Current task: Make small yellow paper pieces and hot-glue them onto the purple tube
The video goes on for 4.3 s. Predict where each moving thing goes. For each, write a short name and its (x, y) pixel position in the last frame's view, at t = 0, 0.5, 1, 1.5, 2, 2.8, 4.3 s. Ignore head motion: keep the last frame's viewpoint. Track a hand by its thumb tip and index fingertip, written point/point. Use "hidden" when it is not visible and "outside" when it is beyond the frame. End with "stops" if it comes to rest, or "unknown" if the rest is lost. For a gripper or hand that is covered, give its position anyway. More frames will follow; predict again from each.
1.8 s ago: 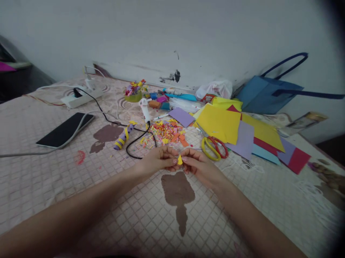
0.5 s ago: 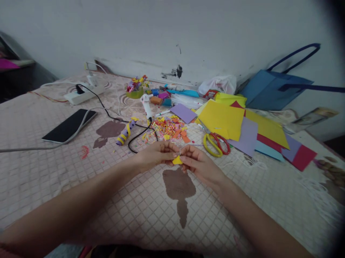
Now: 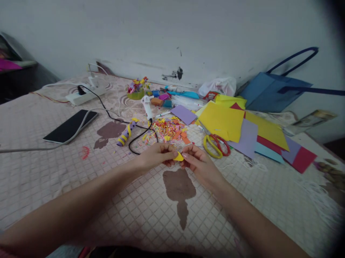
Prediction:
left hand: (181, 154)/(177, 158) (180, 156)/(177, 160) (179, 157)/(176, 159) (178, 158)/(176, 159) (178, 164)/(176, 160) stops
right hand: (183, 155)/(184, 153) (181, 161)/(180, 155) (181, 162)/(177, 161) (179, 161)/(177, 163) (180, 162)/(178, 164) (180, 159)/(180, 161) (180, 158)/(181, 160)

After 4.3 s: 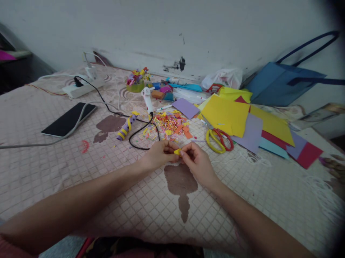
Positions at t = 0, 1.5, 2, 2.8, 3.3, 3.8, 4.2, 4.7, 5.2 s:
left hand: (182, 159)/(180, 153) (180, 157)/(177, 148) (181, 156)/(177, 148) (185, 159)/(181, 152) (181, 150)/(178, 148) (182, 153)/(182, 148) (182, 152)/(182, 149) (183, 156)/(183, 154) (181, 157)/(182, 155)

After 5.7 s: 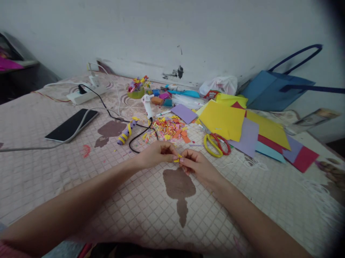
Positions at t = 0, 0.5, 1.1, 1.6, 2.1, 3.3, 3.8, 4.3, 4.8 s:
left hand: (179, 160)/(178, 159) (179, 159)/(179, 158) (179, 160)/(180, 160) (180, 158)/(177, 158) (181, 159)/(177, 156) (179, 157)/(175, 151) (179, 158)/(176, 152) (183, 162)/(177, 156) (181, 162)/(180, 153)

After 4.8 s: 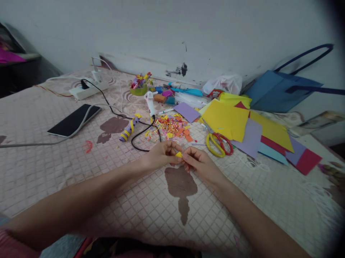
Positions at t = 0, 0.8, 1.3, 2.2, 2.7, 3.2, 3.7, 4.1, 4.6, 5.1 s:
left hand: (184, 161)/(182, 151) (186, 159)/(182, 153) (183, 159)/(183, 150) (182, 153)/(180, 149) (184, 159)/(182, 153) (182, 160)/(181, 152) (183, 160)/(181, 153) (185, 160)/(182, 153) (181, 155)/(180, 151) (181, 157)/(181, 149)

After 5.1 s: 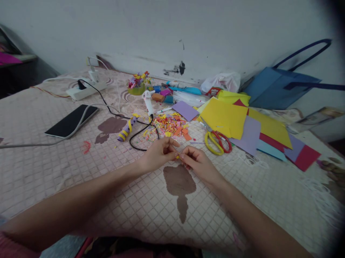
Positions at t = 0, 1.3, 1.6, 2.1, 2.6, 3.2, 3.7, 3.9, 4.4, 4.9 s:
small yellow paper piece: (178, 156) (178, 155) (178, 157) (178, 158) (178, 159) (178, 152) (179, 154) (178, 154) (179, 159) (152, 134)
left hand: (179, 155)/(179, 148) (177, 154)/(177, 146) (177, 155)/(177, 146) (177, 157)/(180, 151) (177, 156)/(179, 151) (176, 151)/(174, 145) (179, 153)/(177, 149) (179, 155)/(177, 149) (178, 158)/(179, 150) (161, 138)/(159, 130)
right hand: (180, 154)/(183, 161) (184, 153)/(180, 153) (182, 156)/(176, 156) (180, 157)/(179, 161) (180, 158)/(180, 165) (181, 154)/(179, 153) (182, 153)/(180, 153) (181, 154)/(180, 155) (181, 156)/(182, 163) (182, 151)/(181, 157)

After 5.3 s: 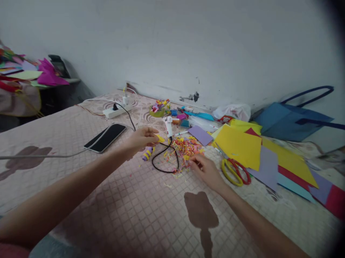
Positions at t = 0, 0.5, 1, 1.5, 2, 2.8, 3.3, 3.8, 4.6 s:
small yellow paper piece: (160, 139) (154, 136) (155, 136) (159, 133) (153, 139) (151, 141) (153, 142) stops
white hot glue gun: (169, 124) (169, 124) (168, 122) (181, 117) (184, 125) (178, 137) (173, 135) stops
left hand: (160, 141)/(158, 134) (153, 135)/(151, 131) (154, 135)/(153, 132) (158, 140)/(159, 136) (152, 136)/(150, 134) (150, 140)/(148, 138) (153, 140)/(151, 139) stops
right hand: (190, 162)/(189, 166) (172, 135)/(173, 135) (165, 126)/(168, 129) (177, 122)/(179, 128) (181, 133)/(184, 141) (176, 145)/(180, 152) (172, 144)/(174, 150) (171, 144)/(171, 148) (170, 144)/(170, 147)

